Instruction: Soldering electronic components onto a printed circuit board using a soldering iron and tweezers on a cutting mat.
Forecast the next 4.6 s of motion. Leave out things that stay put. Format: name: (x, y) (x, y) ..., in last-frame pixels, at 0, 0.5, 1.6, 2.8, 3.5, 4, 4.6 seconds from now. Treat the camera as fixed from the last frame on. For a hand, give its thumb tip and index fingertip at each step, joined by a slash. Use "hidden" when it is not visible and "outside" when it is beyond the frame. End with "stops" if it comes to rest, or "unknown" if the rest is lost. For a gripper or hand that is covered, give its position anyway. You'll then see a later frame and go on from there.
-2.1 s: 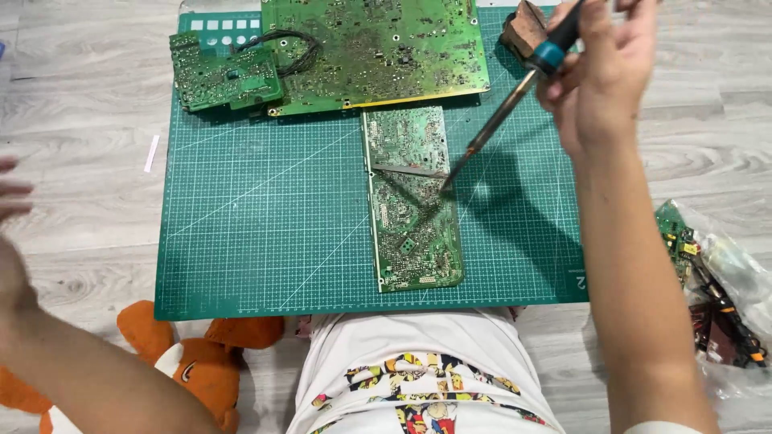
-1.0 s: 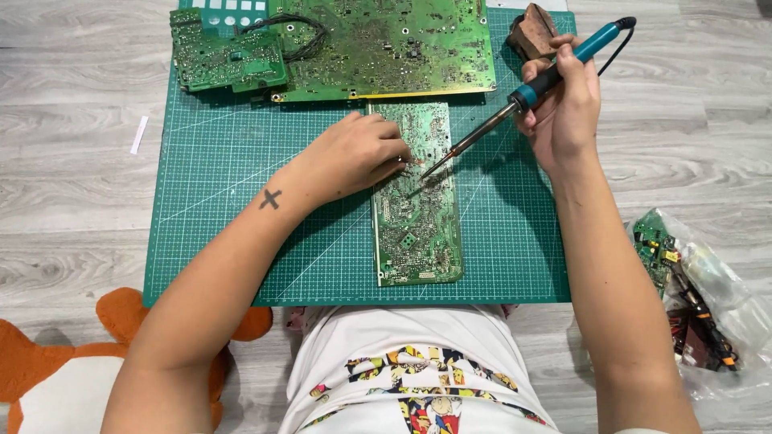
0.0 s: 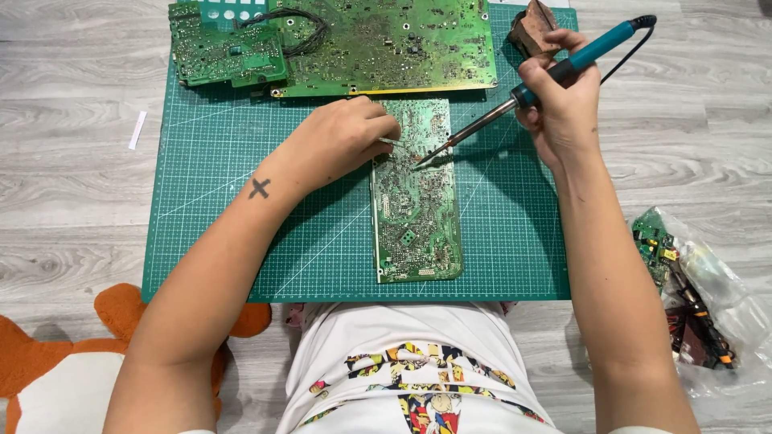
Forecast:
teal and black soldering iron: (528, 93) (528, 99) (519, 105) (526, 95) (523, 98) (524, 96) (475, 85)
metal tweezers: (392, 142) (391, 142) (385, 133) (383, 132) (383, 132) (382, 130) (381, 119)
left hand: (384, 147)/(387, 135) (382, 146)/(383, 133) (377, 135)/(375, 124) (374, 134)/(375, 121) (374, 134)/(375, 122) (373, 134)/(373, 121) (379, 120)/(380, 115)
right hand: (526, 69)/(550, 36) (527, 74)/(515, 73) (520, 83)/(501, 97) (531, 74)/(513, 83) (527, 75)/(510, 85) (528, 73)/(511, 82) (503, 84)/(482, 94)

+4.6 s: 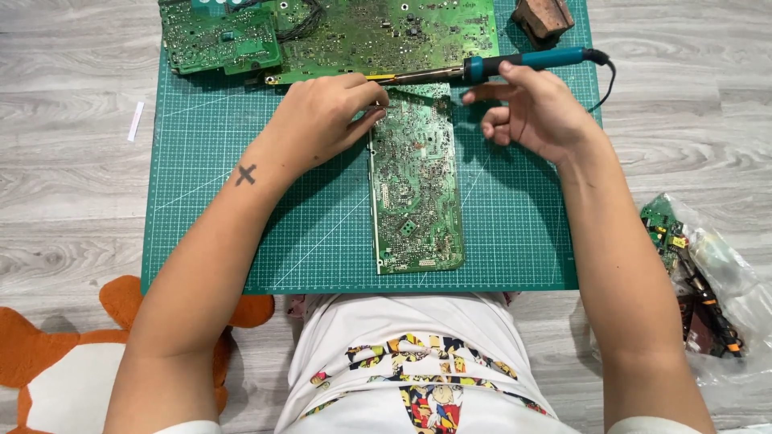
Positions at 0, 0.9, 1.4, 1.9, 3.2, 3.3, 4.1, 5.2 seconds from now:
teal and black soldering iron: (475, 70) (460, 85) stops
metal tweezers: (378, 107) (420, 132) (423, 140) hidden (423, 138) (423, 137) (421, 131) (417, 128)
left hand: (376, 108)/(376, 103) (407, 128)/(408, 128) (413, 131)/(411, 138) (418, 146)/(415, 152) (412, 137)/(408, 136) (413, 136)/(408, 135) (410, 131)/(408, 128) (408, 127)/(406, 123)
right hand: (504, 68)/(483, 79) (446, 130)/(440, 132) (440, 146)/(432, 148) (442, 160)/(436, 163) (449, 128)/(440, 135) (447, 132)/(439, 134) (446, 133)/(437, 126) (445, 150)/(438, 131)

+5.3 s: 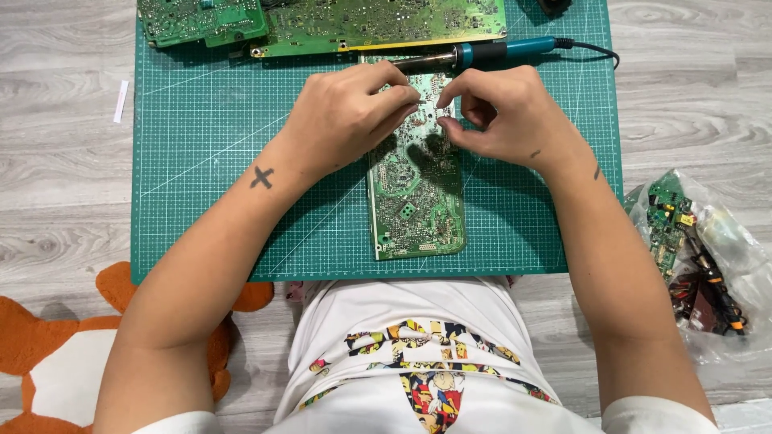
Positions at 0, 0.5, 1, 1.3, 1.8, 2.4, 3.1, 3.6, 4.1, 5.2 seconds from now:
right hand: (449, 125)/(441, 106) (445, 119)/(441, 104) (446, 126)/(439, 95) (454, 116)/(450, 89) (455, 111)/(453, 87) (452, 114)/(448, 92) (437, 114)/(432, 106) stops

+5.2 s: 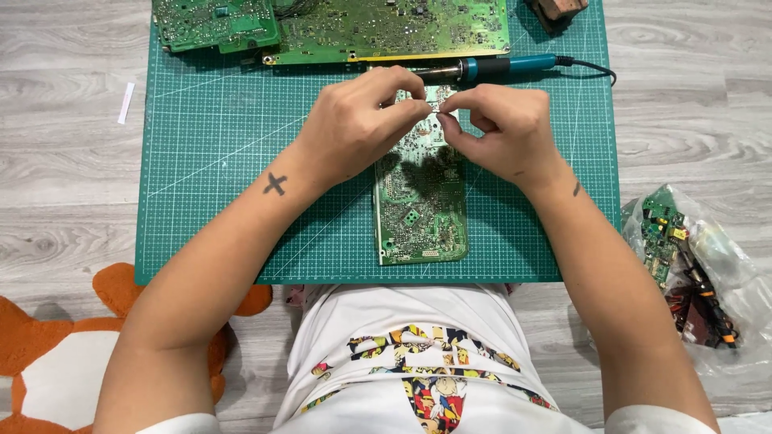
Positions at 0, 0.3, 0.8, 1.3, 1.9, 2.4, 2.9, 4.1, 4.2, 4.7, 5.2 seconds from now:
left hand: (420, 109)/(415, 109) (421, 110)/(419, 111) (419, 109)/(415, 113) (420, 111)/(415, 115) (416, 109)/(412, 114) (414, 110)/(412, 113) (417, 112)/(413, 113) (427, 115)/(419, 114) (427, 117)/(421, 116) (429, 118)/(423, 116) (429, 116)/(437, 104)

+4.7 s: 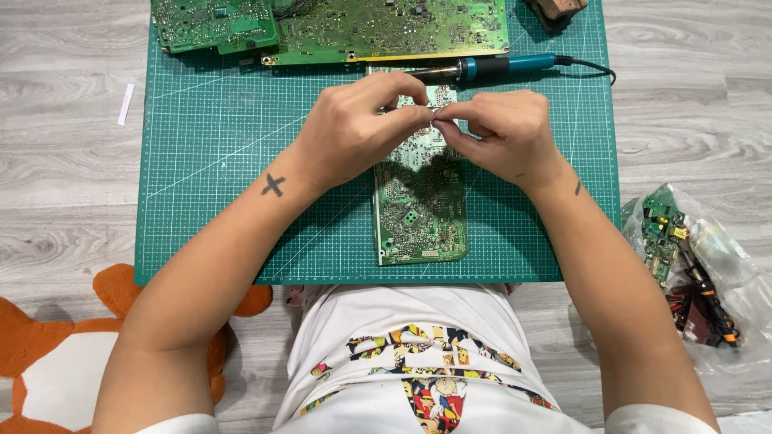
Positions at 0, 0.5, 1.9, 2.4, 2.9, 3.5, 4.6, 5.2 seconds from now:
left hand: (428, 117)/(421, 115) (427, 115)/(436, 103) (422, 110)/(424, 104) (423, 110)/(425, 105) (420, 113)/(422, 106) (415, 114)/(421, 105) (422, 109)/(417, 103) (420, 107)/(412, 106)
right hand: (441, 124)/(440, 117) (445, 120)/(443, 117) (453, 117)/(450, 111) (454, 117)/(448, 115) (448, 124)/(445, 101) (451, 122)/(446, 100) (443, 121)/(443, 105) (442, 124)/(441, 106)

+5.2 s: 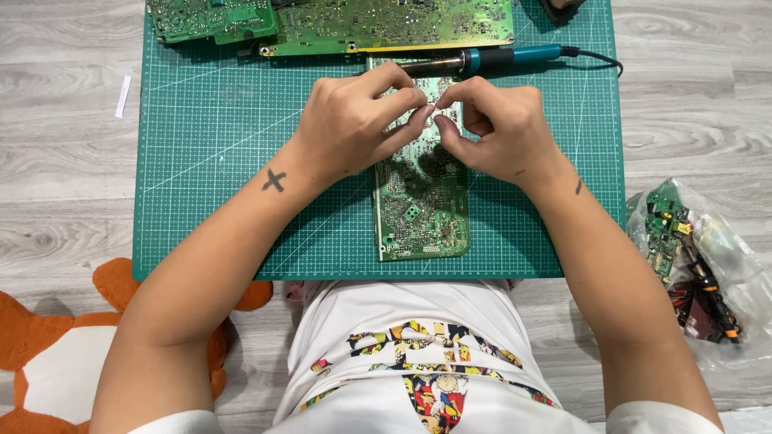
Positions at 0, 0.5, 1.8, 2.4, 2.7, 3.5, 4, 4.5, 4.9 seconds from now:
right hand: (444, 120)/(442, 102) (444, 123)/(439, 104) (442, 123)/(440, 105) (446, 122)/(441, 107) (447, 123)/(441, 109) (453, 117)/(450, 97) (454, 114)/(451, 107) (453, 119)/(449, 115) (450, 121)/(447, 119)

